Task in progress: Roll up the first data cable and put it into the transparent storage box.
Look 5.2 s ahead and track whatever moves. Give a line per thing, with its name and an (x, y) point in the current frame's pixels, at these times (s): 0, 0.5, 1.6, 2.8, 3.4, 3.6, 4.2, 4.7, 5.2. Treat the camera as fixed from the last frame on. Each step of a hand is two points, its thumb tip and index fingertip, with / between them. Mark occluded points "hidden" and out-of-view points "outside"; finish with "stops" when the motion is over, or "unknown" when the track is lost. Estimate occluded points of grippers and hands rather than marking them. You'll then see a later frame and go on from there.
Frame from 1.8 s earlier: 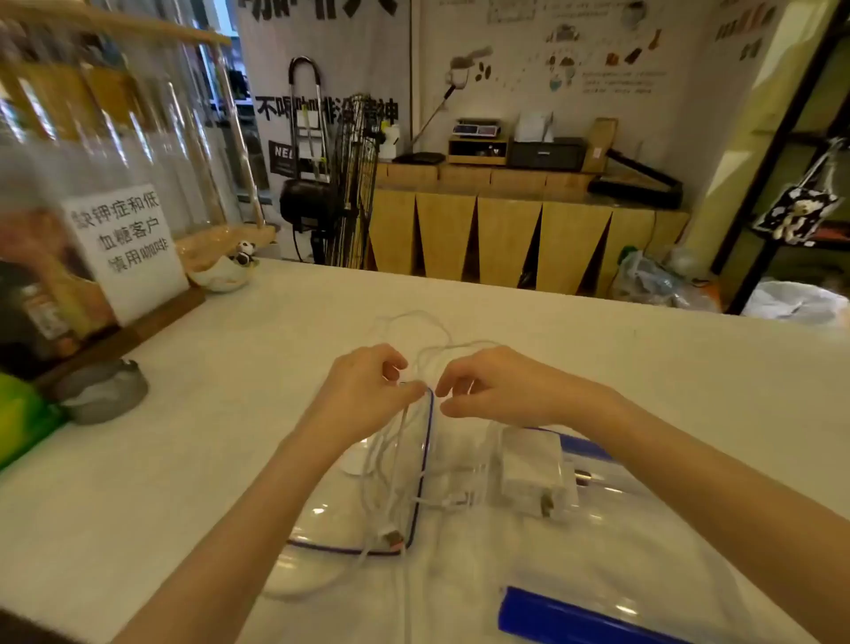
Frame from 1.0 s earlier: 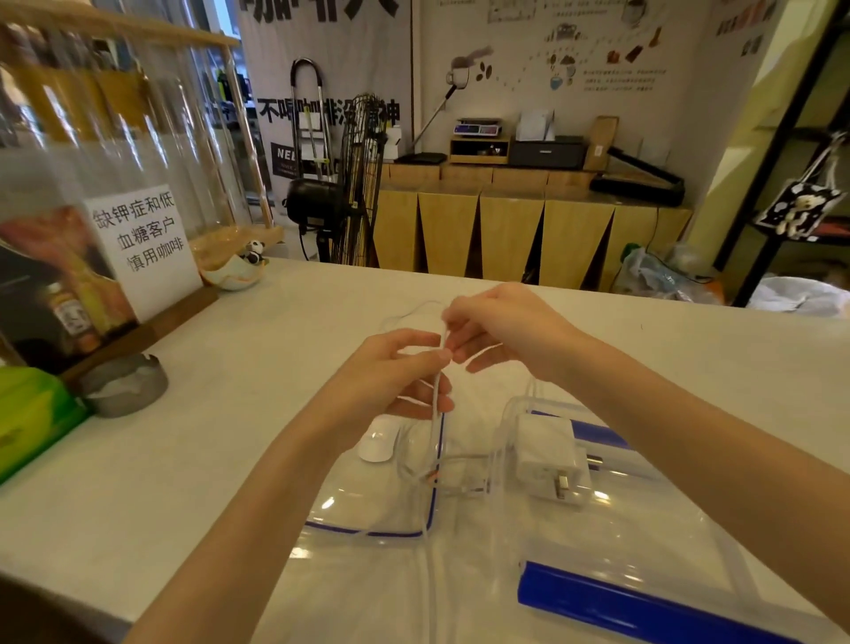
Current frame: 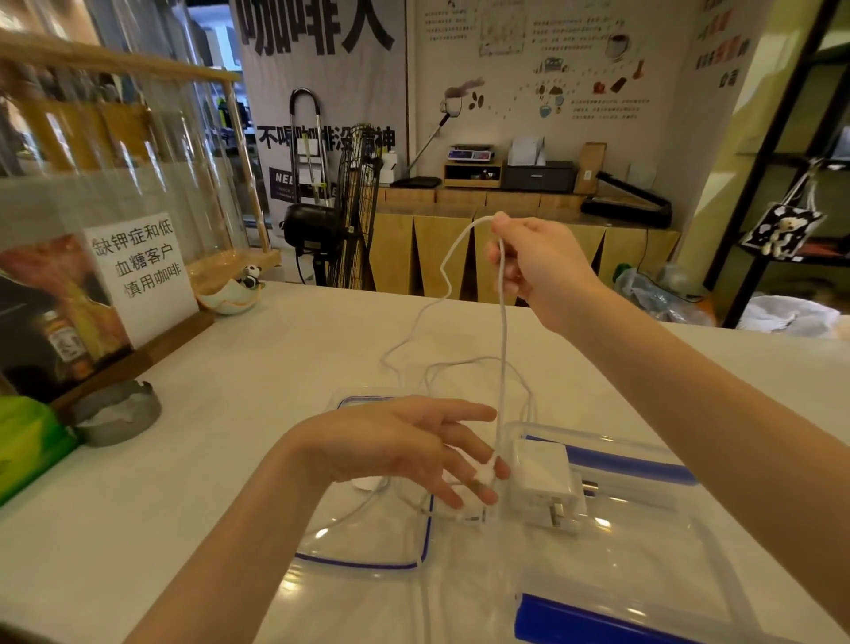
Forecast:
white data cable: (502, 299) (508, 272) (471, 323) (446, 288) (474, 282) (440, 239) (445, 299) (457, 248) (415, 277)
left hand: (466, 475)/(509, 419) (475, 326)/(499, 336) (494, 279)/(519, 295) (461, 252)/(479, 253) (474, 232)/(487, 266) (418, 197)/(453, 192) (462, 251)/(483, 276) (446, 198)/(464, 215) (408, 215)/(440, 220)
right hand: (496, 215)/(481, 234) (555, 183)/(545, 185) (497, 377)/(478, 353) (476, 349)/(441, 318) (501, 243)/(492, 229) (456, 283)/(437, 288) (462, 310)/(433, 321) (494, 235)/(482, 258) (422, 340)/(393, 339)

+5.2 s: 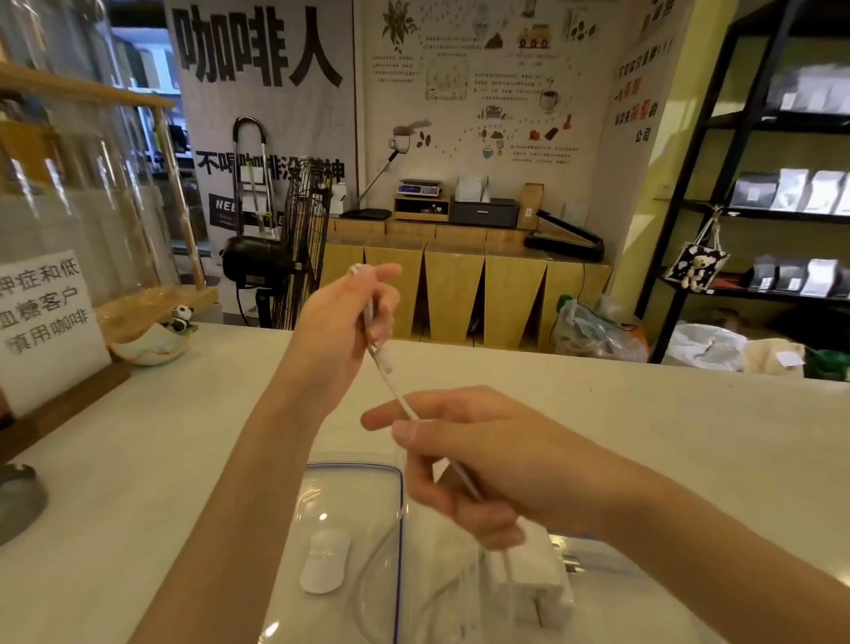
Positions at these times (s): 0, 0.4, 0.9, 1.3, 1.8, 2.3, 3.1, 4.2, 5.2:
white data cable: (376, 343) (434, 365) (401, 303) (429, 363) (485, 406) (550, 372) (530, 408) (542, 414) (651, 589)
left hand: (366, 268)/(401, 274) (441, 297)/(460, 378) (366, 247)/(419, 257) (426, 286)/(463, 299) (527, 328)/(543, 438) (558, 338)/(571, 358) (529, 367)/(529, 396) (546, 365)/(541, 408) (643, 538)/(633, 545)
right hand: (386, 425)/(351, 420) (490, 283)/(466, 300) (427, 381)/(400, 378) (423, 425)/(429, 405) (505, 373)/(503, 370) (554, 311)/(563, 316) (535, 330)/(540, 371) (578, 356)/(555, 421) (668, 576)/(687, 583)

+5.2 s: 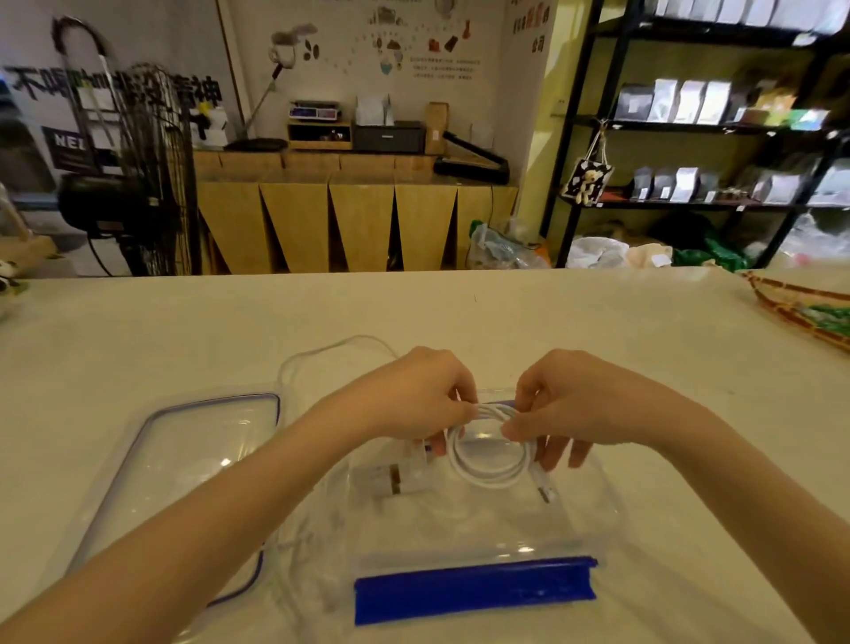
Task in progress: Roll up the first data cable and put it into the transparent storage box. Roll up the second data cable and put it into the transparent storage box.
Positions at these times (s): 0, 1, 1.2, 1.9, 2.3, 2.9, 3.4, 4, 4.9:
white data cable: (490, 446) (503, 465) stops
white data cable: (319, 349) (319, 349) (319, 349) (249, 472) (264, 525) (263, 386) (296, 247) (244, 323) (295, 276)
left hand: (480, 406)/(476, 415) (470, 430)/(459, 456) (469, 419)/(482, 424) (246, 488)/(238, 492) (242, 514)/(241, 506) (202, 452)/(220, 450) (236, 294)/(289, 311) (149, 190)/(194, 201) (306, 248)/(322, 274)
right hand: (497, 432)/(514, 434) (530, 428)/(527, 425) (521, 414)/(522, 414) (243, 476)/(249, 473) (263, 543)/(247, 537) (239, 366)/(226, 371) (309, 241)/(304, 244) (265, 381)/(249, 369) (265, 242)/(252, 242)

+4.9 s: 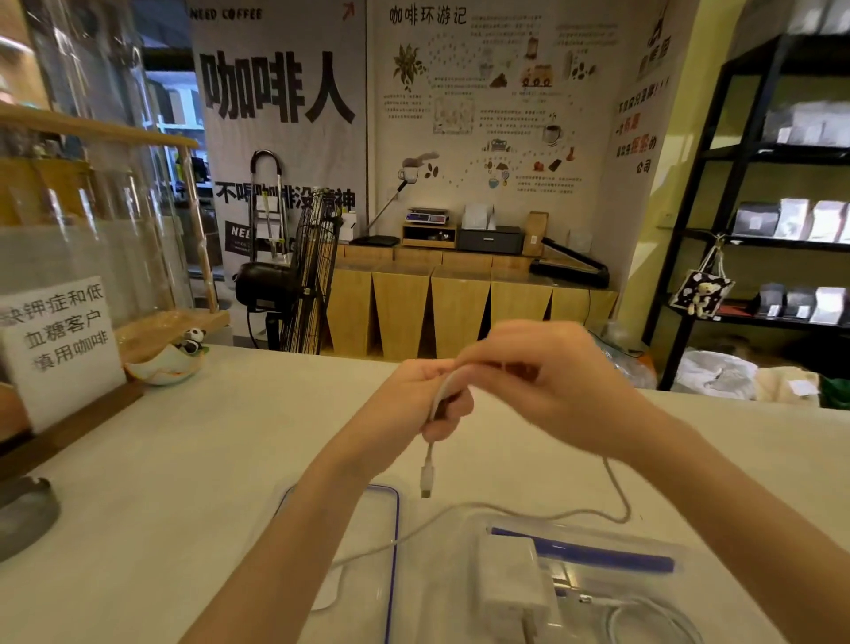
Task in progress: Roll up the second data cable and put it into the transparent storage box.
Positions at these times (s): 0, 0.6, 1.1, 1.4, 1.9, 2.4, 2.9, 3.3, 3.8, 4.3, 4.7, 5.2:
white data cable: (448, 388) (405, 353) (440, 384) (431, 356) (400, 363) (439, 402) (411, 335) (385, 359) (439, 380) (390, 354) (448, 406) (473, 438)
left hand: (472, 370)/(494, 401) (382, 298)/(425, 292) (448, 363)/(470, 400) (426, 311)/(452, 327) (388, 305)/(421, 303) (467, 351)/(470, 422) (392, 287)/(417, 299) (373, 294)/(409, 301) (425, 312)/(434, 399) (370, 293)/(415, 306) (476, 349)/(478, 419) (497, 360)/(463, 443)
right hand: (459, 372)/(439, 366) (410, 439)/(382, 422) (459, 363)/(442, 358) (466, 344)/(438, 331) (413, 434)/(384, 430) (453, 392)/(441, 397) (447, 366)/(411, 369) (401, 444)/(366, 441) (479, 325)/(456, 339) (406, 447)/(388, 453) (457, 386)/(450, 371) (473, 389)/(453, 342)

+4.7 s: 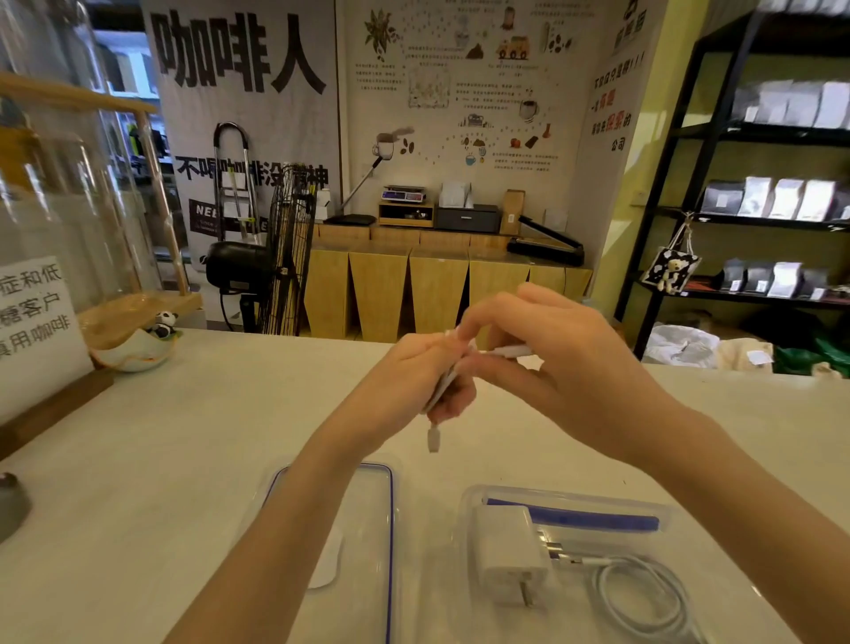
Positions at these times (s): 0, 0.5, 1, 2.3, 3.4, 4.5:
white data cable: (445, 381) (473, 412) (497, 407) (508, 388) (534, 387) (604, 608)
left hand: (474, 323)/(478, 393) (496, 333)/(467, 416) (513, 345)/(503, 400) (499, 366)/(498, 374) (523, 359)/(538, 392) (611, 576)/(587, 596)
right hand: (460, 359)/(450, 345) (477, 361)/(450, 316) (505, 348)/(510, 404) (545, 338)/(550, 361) (531, 363)/(515, 332) (626, 586)/(615, 609)

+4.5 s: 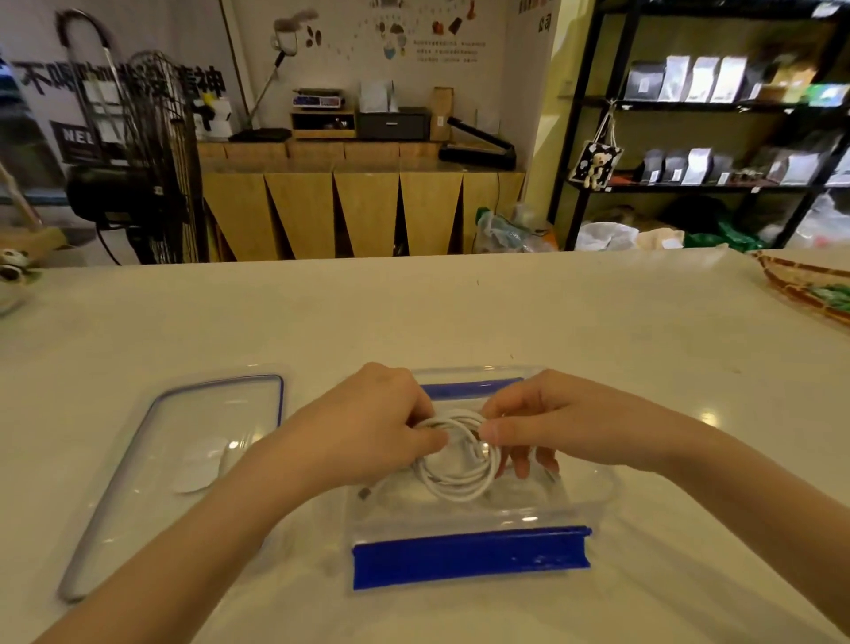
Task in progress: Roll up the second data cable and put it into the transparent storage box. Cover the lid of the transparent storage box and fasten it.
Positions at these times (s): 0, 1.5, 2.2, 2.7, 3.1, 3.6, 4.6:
white data cable: (456, 454) (445, 469) (446, 484) (441, 492) stops
clear box lid with blue seal: (194, 467) (194, 467) (194, 467) (194, 467) (194, 467) (190, 474) (464, 365)
left hand: (458, 427)/(442, 448) (442, 441)/(437, 426) (452, 467)/(434, 470) (437, 457)/(384, 505) (202, 420)/(210, 398) (84, 487)/(94, 513) (463, 457)/(496, 415)
right hand: (468, 432)/(463, 453) (455, 445)/(459, 464) (447, 471)/(458, 466) (440, 434)/(441, 441) (293, 336)/(280, 329) (281, 378)/(286, 372) (538, 291)/(534, 290)

